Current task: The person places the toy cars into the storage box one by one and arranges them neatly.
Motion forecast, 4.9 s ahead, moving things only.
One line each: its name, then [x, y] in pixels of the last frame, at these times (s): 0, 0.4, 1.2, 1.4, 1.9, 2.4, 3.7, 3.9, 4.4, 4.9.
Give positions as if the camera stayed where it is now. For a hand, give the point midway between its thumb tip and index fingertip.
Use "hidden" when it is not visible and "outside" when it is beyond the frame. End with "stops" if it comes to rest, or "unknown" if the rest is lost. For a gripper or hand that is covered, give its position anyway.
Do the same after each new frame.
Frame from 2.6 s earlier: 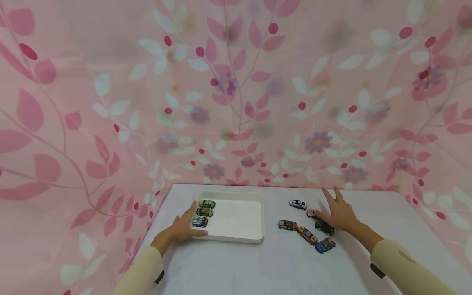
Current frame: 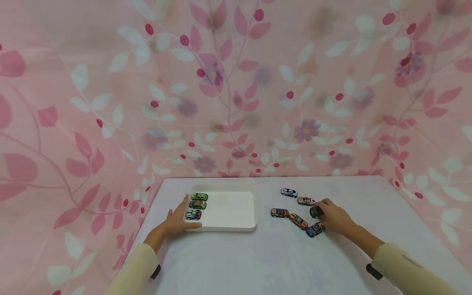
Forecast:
dark green toy tank: [317, 211] [325, 210] [326, 195] [311, 191] [271, 191] [239, 198] [217, 216] stops
right hand: [318, 214] [322, 214] [324, 197] [309, 193] [266, 193] [235, 201] [214, 218] stops

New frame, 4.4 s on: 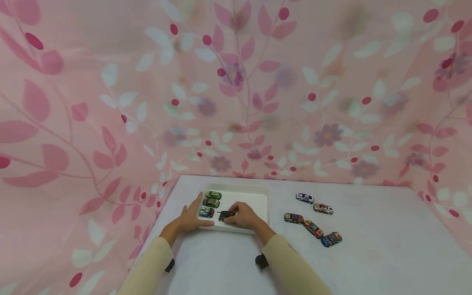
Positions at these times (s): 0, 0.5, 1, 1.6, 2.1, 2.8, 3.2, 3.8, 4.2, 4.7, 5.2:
right hand: [225, 218] [224, 218] [224, 218] [224, 218] [223, 217] [232, 201] [231, 201] [241, 200] [249, 203] [272, 200] [306, 194]

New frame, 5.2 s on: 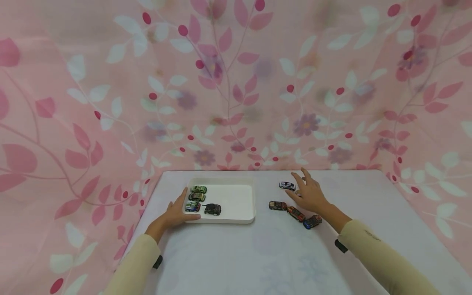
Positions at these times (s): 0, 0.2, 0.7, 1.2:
right hand: [288, 183] [294, 188] [306, 203] unknown

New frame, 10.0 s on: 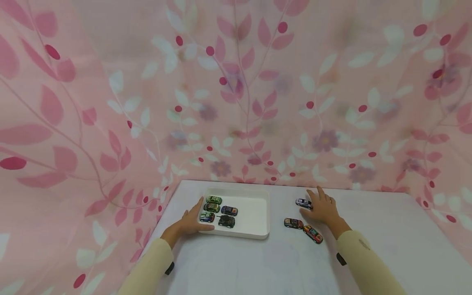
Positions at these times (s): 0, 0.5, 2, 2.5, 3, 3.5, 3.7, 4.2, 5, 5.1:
white and blue toy car: [304, 203] [304, 202] [282, 192] [264, 187] [252, 192] [240, 198] [237, 199] [235, 201] stops
right hand: [303, 201] [305, 202] [282, 195] [264, 191] [252, 196] [240, 202] [237, 203] stops

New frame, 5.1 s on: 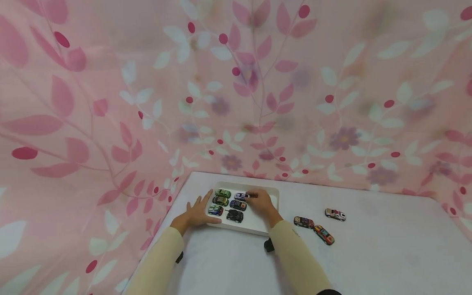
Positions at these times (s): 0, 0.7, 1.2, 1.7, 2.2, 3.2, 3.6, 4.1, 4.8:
white and red toy car: [336, 214] [336, 214] [336, 214] [336, 214] [336, 214] [336, 214] [332, 212] [329, 212] [319, 205]
right hand: [244, 197] [244, 197] [250, 183] [293, 187] [324, 193] [343, 204] [331, 212] [322, 214] [321, 209]

